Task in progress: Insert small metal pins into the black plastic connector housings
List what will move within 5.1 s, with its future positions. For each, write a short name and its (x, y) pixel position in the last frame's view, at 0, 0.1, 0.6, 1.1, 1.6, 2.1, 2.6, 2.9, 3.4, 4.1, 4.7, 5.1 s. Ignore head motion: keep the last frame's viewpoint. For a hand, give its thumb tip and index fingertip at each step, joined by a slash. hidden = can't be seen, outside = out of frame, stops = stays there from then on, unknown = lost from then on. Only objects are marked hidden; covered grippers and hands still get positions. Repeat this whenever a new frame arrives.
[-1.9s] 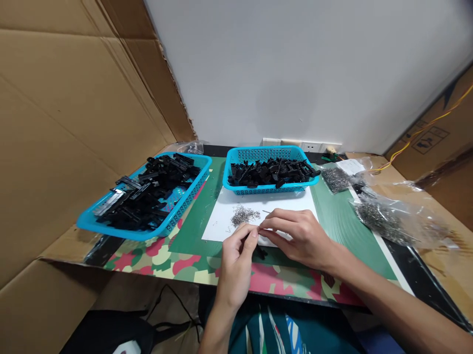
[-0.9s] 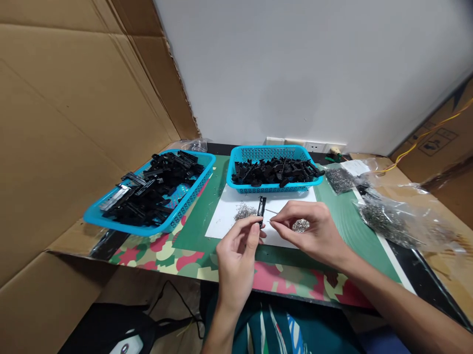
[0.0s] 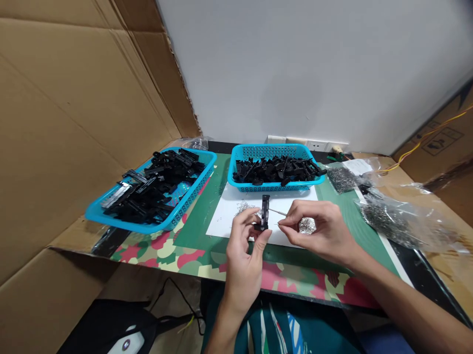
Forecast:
black plastic connector housing: (265, 214) (262, 216) (271, 218) (270, 218) (274, 220) (265, 220) (272, 228) (268, 234) (264, 239) (229, 155) (240, 160) hidden
thin metal pick tool: (281, 213) (281, 213) (281, 213) (281, 213) (281, 213) (281, 213) (284, 204) (274, 214) (271, 219) (274, 212) (268, 220) (268, 220)
left hand: (267, 228)/(259, 210) (269, 229)/(251, 206) (274, 237)/(267, 213) (269, 231)/(268, 214) (267, 227)/(273, 217) (260, 228)/(258, 221) (266, 237)/(269, 231) (268, 237)/(270, 234) (269, 238)/(272, 238) (229, 157)/(224, 156) (244, 150)/(240, 146) (242, 142)/(238, 140)
right hand: (282, 227)/(283, 234) (281, 229)/(282, 237) (279, 238)/(276, 244) (272, 235)/(273, 242) (281, 222)/(272, 230) (282, 211)/(283, 209) (289, 203)/(283, 204) (270, 223)/(269, 219) (271, 228)/(269, 235) (280, 214)/(273, 214) (305, 202)/(304, 212) (313, 216)/(312, 222)

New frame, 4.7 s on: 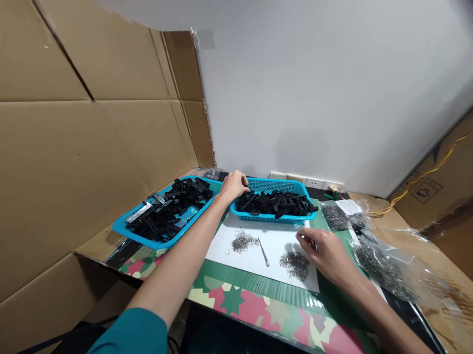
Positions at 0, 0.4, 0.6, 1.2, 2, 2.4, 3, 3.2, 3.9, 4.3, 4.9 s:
left hand: (251, 183)/(249, 178) (250, 176)/(248, 174) (217, 177)/(214, 180) (202, 206)/(205, 206) unknown
right hand: (299, 236)/(298, 246) (307, 251)/(307, 258) (306, 257)/(309, 264) (308, 252)/(307, 257) (310, 229)/(304, 235) (311, 232)/(307, 234) (314, 245)/(308, 249) (316, 246)/(306, 245) (291, 256)/(292, 255) (289, 256)/(285, 254) (288, 254)/(285, 253)

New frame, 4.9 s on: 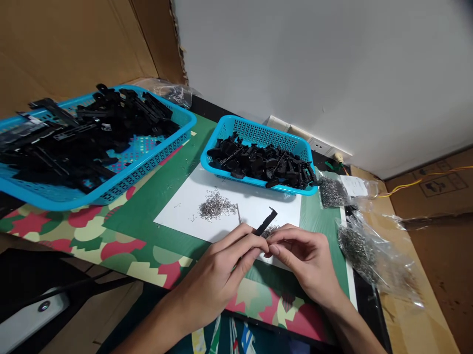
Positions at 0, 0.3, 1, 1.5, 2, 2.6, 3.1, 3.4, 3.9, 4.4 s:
black plastic connector housing: (263, 227) (261, 228) hidden hidden hidden (251, 225) stops

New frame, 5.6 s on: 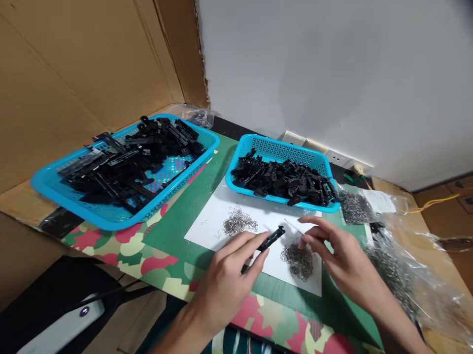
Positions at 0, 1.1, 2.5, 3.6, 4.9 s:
black plastic connector housing: (270, 241) (277, 242) (278, 242) (278, 242) (272, 228)
thin metal pick tool: (299, 232) (298, 222) (287, 242) (284, 227) (306, 216)
left hand: (262, 249)/(273, 233) (262, 259)/(279, 239) (265, 259)/(279, 242) (266, 258)/(280, 244) (264, 241)/(264, 238)
right hand: (305, 234)/(298, 229) (298, 224)/(292, 224) (286, 234)/(289, 244) (289, 222)/(290, 227) (301, 230)/(297, 234)

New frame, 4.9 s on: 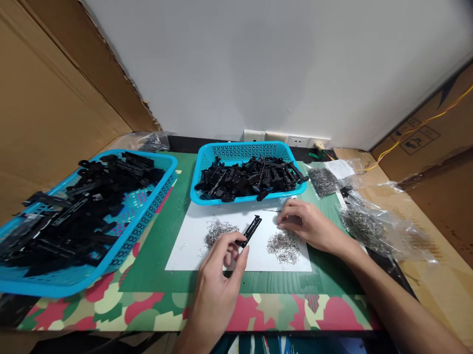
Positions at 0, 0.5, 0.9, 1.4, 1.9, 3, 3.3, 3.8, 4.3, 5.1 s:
black plastic connector housing: (249, 232) (216, 225) (193, 232) (192, 236) (198, 237) (213, 236) (231, 237) (238, 237) stops
thin metal pick tool: (273, 210) hidden hidden hidden hidden (258, 228) stops
left hand: (244, 247)/(244, 244) (218, 244)/(216, 240) (203, 250)/(202, 247) (201, 253)/(202, 251) (206, 255)/(207, 253) (216, 255)/(220, 251) (233, 256)/(238, 255) (240, 259)/(245, 244) (238, 255)/(244, 248) (235, 256)/(242, 255)
right hand: (280, 223)/(277, 228) (262, 226)/(259, 230) (235, 238)/(235, 237) (239, 246)/(237, 253) (246, 249)/(243, 252) (244, 260)/(240, 265) (239, 253)/(243, 259) (251, 246)/(240, 247) (251, 248)/(242, 249) (248, 253)/(245, 259)

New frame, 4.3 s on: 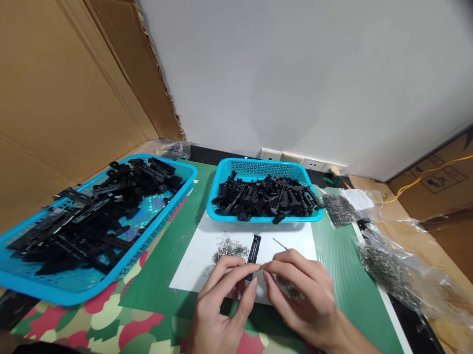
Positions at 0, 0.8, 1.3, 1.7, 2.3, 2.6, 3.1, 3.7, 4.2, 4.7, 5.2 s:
black plastic connector housing: (253, 258) (254, 261) (255, 263) (260, 270) (259, 274) (259, 273) (261, 272) (255, 271) (265, 275) stops
left hand: (253, 280)/(260, 272) (251, 280)/(258, 281) (243, 285)/(239, 263) (250, 292)/(250, 268) (250, 294)/(251, 273) (251, 293)/(252, 272) (253, 294)/(256, 273) (250, 290)/(253, 274) (258, 291)/(260, 278) (253, 283)/(261, 272) (257, 288)/(265, 288)
right hand: (270, 275)/(262, 274) (267, 280)/(264, 286) (266, 290)/(257, 293) (261, 302)/(255, 306) (265, 305)/(258, 307) (265, 304)/(258, 306) (263, 303)/(256, 313) (272, 287)/(259, 289) (285, 275)/(269, 281) (294, 251)/(297, 254) (288, 263)/(284, 266)

